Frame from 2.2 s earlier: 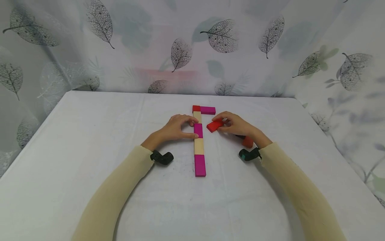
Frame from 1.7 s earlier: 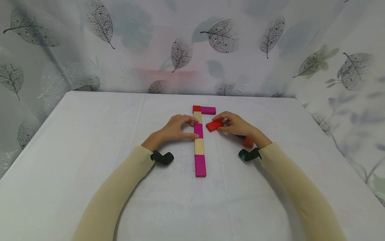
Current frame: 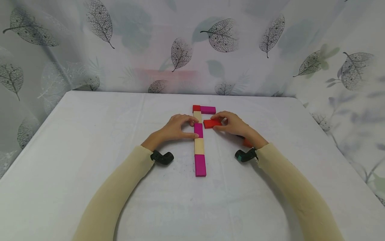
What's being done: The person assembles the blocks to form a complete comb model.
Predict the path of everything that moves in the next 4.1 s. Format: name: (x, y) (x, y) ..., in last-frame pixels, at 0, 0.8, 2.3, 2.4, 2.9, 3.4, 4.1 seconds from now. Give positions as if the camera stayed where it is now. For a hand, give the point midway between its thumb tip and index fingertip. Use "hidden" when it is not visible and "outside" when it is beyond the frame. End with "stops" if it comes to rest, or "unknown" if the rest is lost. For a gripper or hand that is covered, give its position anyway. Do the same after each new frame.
right hand: (215, 124) (213, 123) (213, 122) (213, 122) (215, 121) (218, 120) (224, 120)

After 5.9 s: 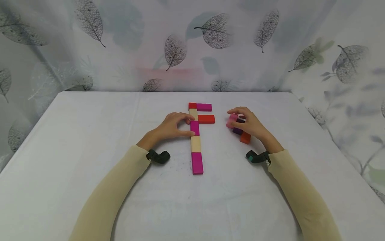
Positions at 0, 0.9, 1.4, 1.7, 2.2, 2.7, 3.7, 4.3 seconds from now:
light pink block: (232, 120) (231, 121) (230, 121) (229, 122) (226, 122) (224, 123) (222, 131) (221, 131)
right hand: (231, 118) (230, 121) (229, 121) (228, 122) (225, 123) (223, 124) (221, 132) (221, 132)

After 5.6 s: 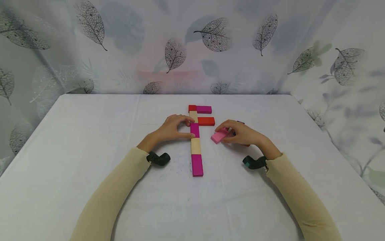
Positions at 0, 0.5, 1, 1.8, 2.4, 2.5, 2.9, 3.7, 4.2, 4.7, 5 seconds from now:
light pink block: (220, 135) (219, 136) (218, 136) (214, 135) (212, 135) (211, 135) stops
right hand: (221, 137) (221, 137) (220, 137) (216, 136) (213, 136) (213, 136) (212, 135) (211, 135) (212, 135) (212, 133) (214, 131)

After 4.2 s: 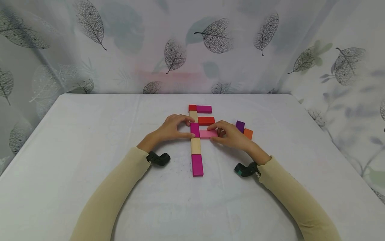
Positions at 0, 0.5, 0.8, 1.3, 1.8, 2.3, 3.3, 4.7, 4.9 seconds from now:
right hand: (211, 135) (212, 133) (214, 131) (219, 128) (226, 126) (230, 127) (236, 128) stops

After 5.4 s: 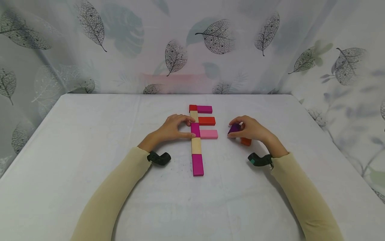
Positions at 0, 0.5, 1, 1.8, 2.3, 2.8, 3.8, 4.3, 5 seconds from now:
dark purple block: (235, 129) (233, 130) (233, 131) (231, 133) (231, 134) (230, 137) (227, 142) (224, 144) (221, 146)
right hand: (232, 130) (230, 130) (235, 130) (233, 134) (234, 135) (232, 137) (230, 143) (227, 146) (225, 147)

